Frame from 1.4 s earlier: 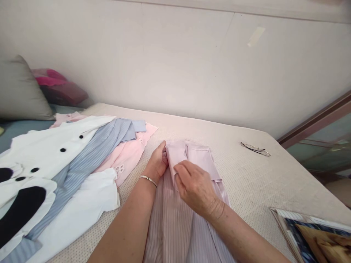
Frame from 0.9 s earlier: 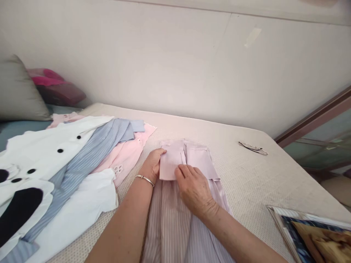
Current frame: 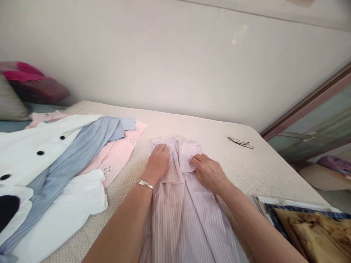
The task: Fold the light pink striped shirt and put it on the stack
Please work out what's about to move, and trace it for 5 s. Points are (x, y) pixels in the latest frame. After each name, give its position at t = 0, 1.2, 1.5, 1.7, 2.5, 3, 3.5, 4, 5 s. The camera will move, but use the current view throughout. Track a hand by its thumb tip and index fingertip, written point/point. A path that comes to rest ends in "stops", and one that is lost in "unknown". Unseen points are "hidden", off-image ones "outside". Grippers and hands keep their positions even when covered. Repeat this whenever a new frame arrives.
light pink striped shirt: (184, 216) (185, 214) (185, 213) (183, 215) (186, 255) outside outside outside outside
left hand: (166, 154)/(171, 153) (176, 156)/(178, 147) (175, 160)/(177, 147) (175, 161)/(176, 150) outside/(160, 262) outside (137, 251)/(134, 252) outside outside
right hand: (200, 167)/(193, 166) (185, 169)/(189, 169) (177, 160)/(180, 146) (177, 162)/(180, 148) outside/(212, 254) (265, 261)/(253, 252) outside outside outside

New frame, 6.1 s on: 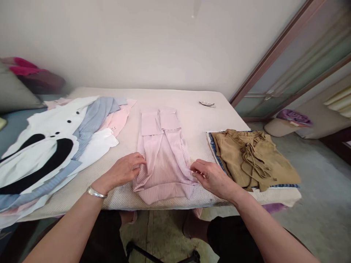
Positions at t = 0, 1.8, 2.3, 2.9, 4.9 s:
light pink striped shirt: (164, 153) (162, 181) (160, 151) stops
left hand: (138, 167)/(146, 165) (129, 191)/(128, 191) (140, 134)/(139, 139) (135, 131)/(134, 126) (136, 147)/(134, 148)
right hand: (195, 173)/(193, 173) (198, 189)/(195, 192) (172, 134)/(172, 136) (174, 128)/(178, 128) (182, 143)/(185, 146)

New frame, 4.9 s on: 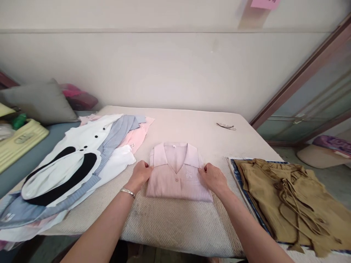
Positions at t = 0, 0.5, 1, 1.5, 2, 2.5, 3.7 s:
light pink striped shirt: (177, 174) (177, 171) (175, 171) (215, 180) (308, 201) (304, 202) (295, 195)
left hand: (153, 168)/(150, 168) (159, 166)/(156, 169) (164, 164)/(162, 163) (204, 164)/(198, 154) (289, 193)/(278, 179) (280, 188)/(258, 174) (314, 233)/(308, 209)
right hand: (201, 169)/(204, 172) (196, 167)/(199, 170) (195, 166)/(196, 169) (245, 165)/(242, 163) outside/(343, 198) (342, 198)/(346, 200) (312, 200)/(312, 187)

